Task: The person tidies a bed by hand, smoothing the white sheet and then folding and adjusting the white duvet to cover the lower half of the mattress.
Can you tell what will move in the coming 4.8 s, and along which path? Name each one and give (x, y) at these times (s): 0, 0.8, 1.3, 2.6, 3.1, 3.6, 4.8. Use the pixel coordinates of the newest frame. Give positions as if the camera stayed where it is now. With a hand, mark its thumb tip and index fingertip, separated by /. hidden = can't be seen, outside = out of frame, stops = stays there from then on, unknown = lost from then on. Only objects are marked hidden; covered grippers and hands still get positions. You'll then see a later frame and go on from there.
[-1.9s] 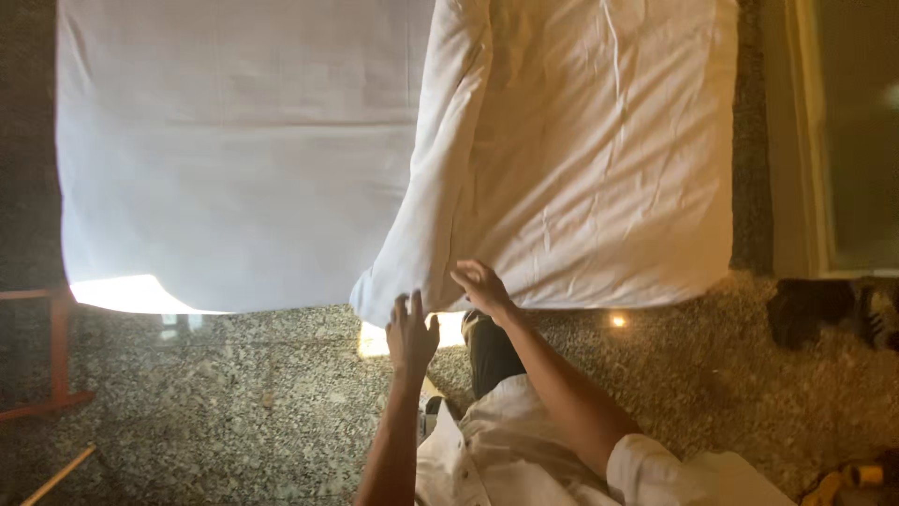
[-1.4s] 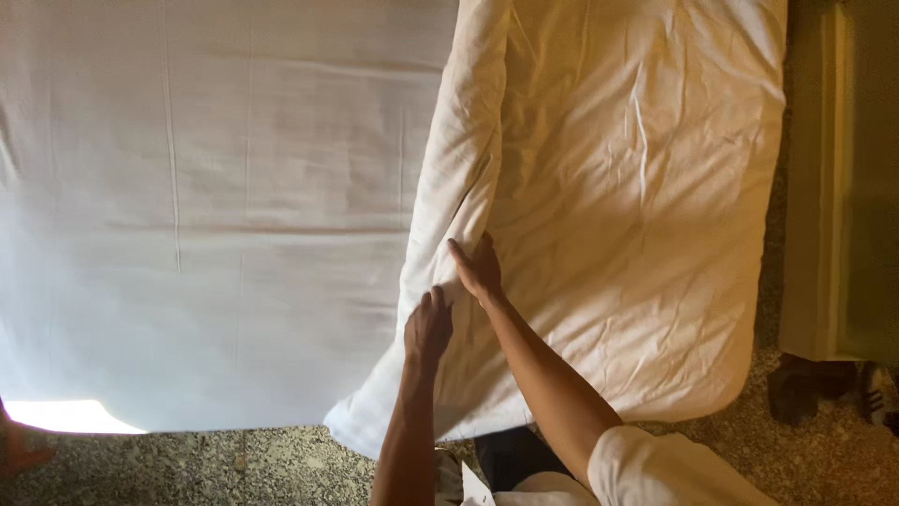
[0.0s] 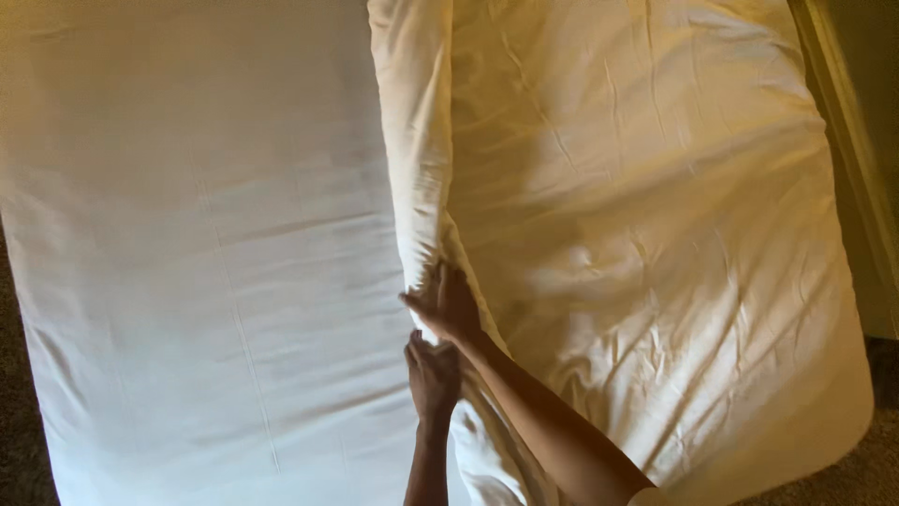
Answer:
white duvet: (611, 232) (680, 438) (679, 411) (581, 288) (552, 323) (532, 345) (536, 343)
left hand: (448, 354)/(420, 335) outside/(425, 485) outside/(459, 484) (390, 428)/(395, 427) (400, 475)/(371, 452) (381, 463)/(385, 452) (380, 465)/(354, 427)
right hand: (401, 297)/(440, 258) (432, 501)/(438, 455) outside/(537, 493) outside/(454, 485) outside outside/(461, 480) outside

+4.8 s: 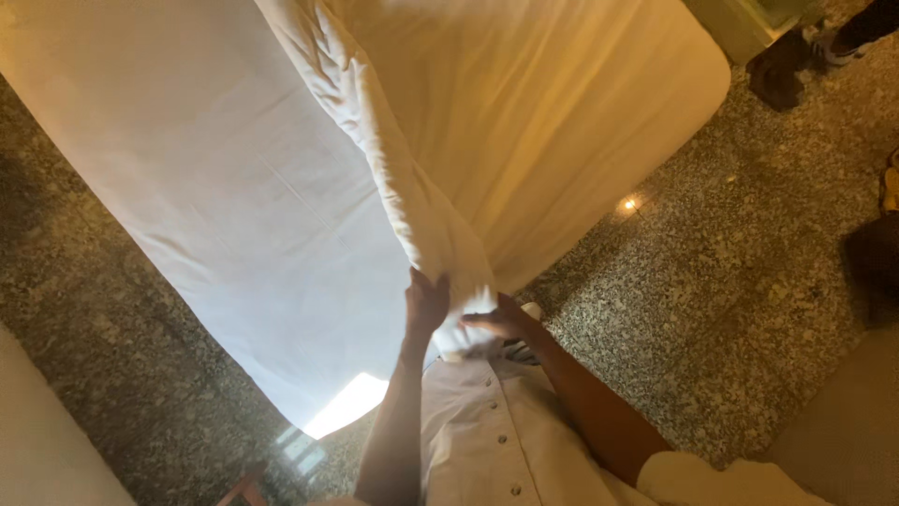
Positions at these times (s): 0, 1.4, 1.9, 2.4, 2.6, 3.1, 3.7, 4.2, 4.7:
white duvet: (506, 112) (516, 96) (515, 118) (474, 137) (472, 147) (484, 138) (482, 134) (451, 150) (451, 179)
left hand: (446, 272)/(415, 268) (442, 308)/(433, 310) (408, 272)/(388, 282) (226, 154)/(146, 162) (276, 216)/(214, 203) (392, 276)/(397, 280) (389, 297)/(386, 292) (401, 321)/(401, 312) (399, 376)/(390, 359)
right hand: (462, 321)/(458, 308) (523, 249)/(570, 251) (548, 242)/(558, 258) (400, 309)/(403, 311) (384, 309)/(402, 315) (418, 305)/(416, 297) (481, 262)/(480, 257) (394, 313)/(396, 299) (487, 298)/(509, 302)

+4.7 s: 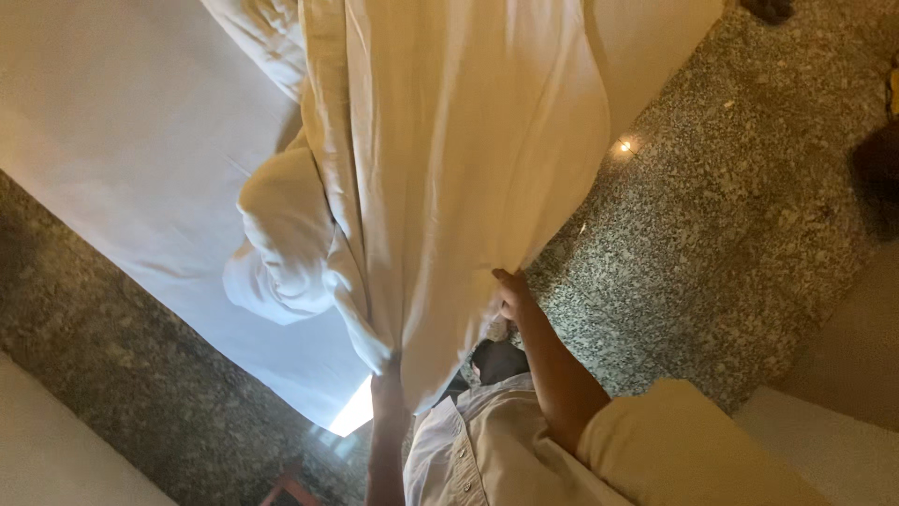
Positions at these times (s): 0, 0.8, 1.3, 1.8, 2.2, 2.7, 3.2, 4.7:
white duvet: (435, 155) (431, 170) (426, 200) (397, 207) (391, 229) (391, 225) (372, 180) (379, 127)
left hand: (416, 368)/(404, 352) (471, 327)/(458, 339) (418, 412)/(402, 413) (432, 387)/(431, 332) (422, 433)/(408, 396) (432, 427)/(409, 405) (439, 347)/(426, 311) (524, 223)/(503, 201)
right hand: (492, 271)/(516, 271) (510, 322)/(507, 331) (446, 335)/(461, 341) (431, 437)/(432, 429) (441, 340)/(456, 326) (446, 361)/(459, 360) (470, 410)/(476, 383) (498, 138)/(499, 152)

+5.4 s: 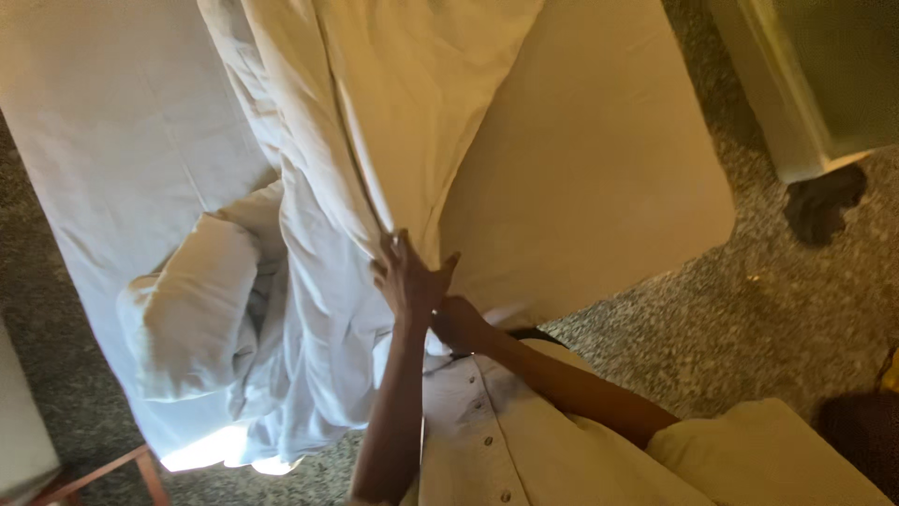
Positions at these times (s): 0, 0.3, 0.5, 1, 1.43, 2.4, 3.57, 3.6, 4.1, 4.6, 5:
white duvet: (344, 197) (361, 179) (362, 169) (384, 193) (407, 189) (416, 219) (481, 223) (483, 224) (531, 244) (595, 222) (622, 221)
left hand: (457, 262)/(402, 234) (446, 246)/(437, 247) (448, 265)/(442, 256) (492, 352)/(482, 330) (534, 297)/(525, 264) (574, 305)/(544, 262) (628, 310)/(628, 296) (627, 311)/(628, 297) (676, 304)/(648, 322) (703, 245)/(697, 240) (774, 245)/(752, 251)
right hand: (431, 322)/(426, 293) (467, 307)/(457, 296) (495, 249)/(491, 251) (504, 212)/(509, 226) (520, 266)/(528, 279) (582, 271)/(571, 248) (682, 250)/(664, 247) (682, 251)/(663, 248) (714, 267)/(700, 273) (757, 252)/(751, 244) (757, 220)/(736, 187)

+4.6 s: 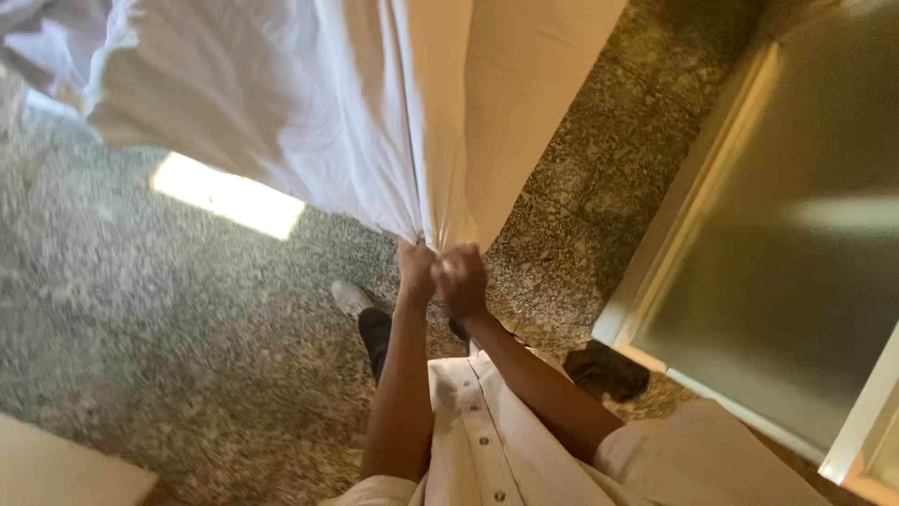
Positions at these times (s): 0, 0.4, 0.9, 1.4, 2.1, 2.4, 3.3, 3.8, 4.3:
white duvet: (330, 84) (374, 134) (391, 140) (403, 143) (400, 126) (401, 118) (385, 55) (305, 33) (281, 24)
left hand: (419, 230)/(424, 227) (475, 295)/(461, 288) (488, 260)/(432, 272) (484, 283)/(469, 278) (463, 314)/(454, 316) (414, 273)/(410, 272) (256, 142)/(207, 159) (297, 205)/(275, 196) (205, 196)/(201, 190)
right hand: (437, 265)/(441, 255) (473, 250)/(493, 217) (492, 328)/(512, 301) (481, 255)/(517, 230) (456, 277)/(464, 255) (385, 240)/(389, 205) (391, 240)/(408, 244) (206, 136)/(212, 91) (252, 163)/(267, 157)

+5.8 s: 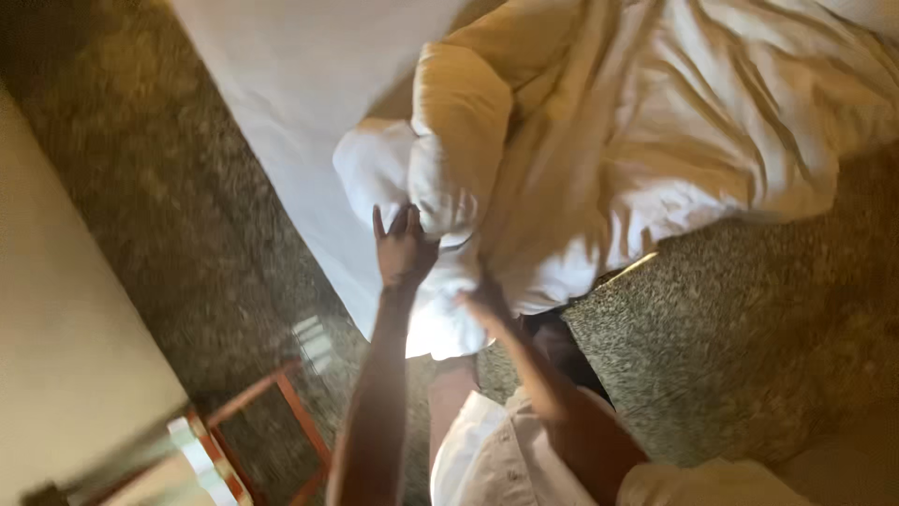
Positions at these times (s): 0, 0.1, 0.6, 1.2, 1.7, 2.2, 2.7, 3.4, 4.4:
white duvet: (590, 148) (576, 154) (490, 186) (460, 195) (451, 190) (469, 200) (276, 146) (228, 195) outside
left hand: (431, 236)/(414, 213) (398, 213)/(388, 196) (383, 303)/(374, 284) (351, 312)/(341, 307) (299, 296)/(279, 271) (298, 216)/(301, 194) outside outside/(3, 197) outside
right hand: (450, 292)/(474, 260) (413, 307)/(439, 276) (470, 321)/(489, 319) (366, 346)/(377, 331) (317, 337)/(335, 328) (282, 255)/(347, 257) outside/(5, 71) outside/(58, 229) outside

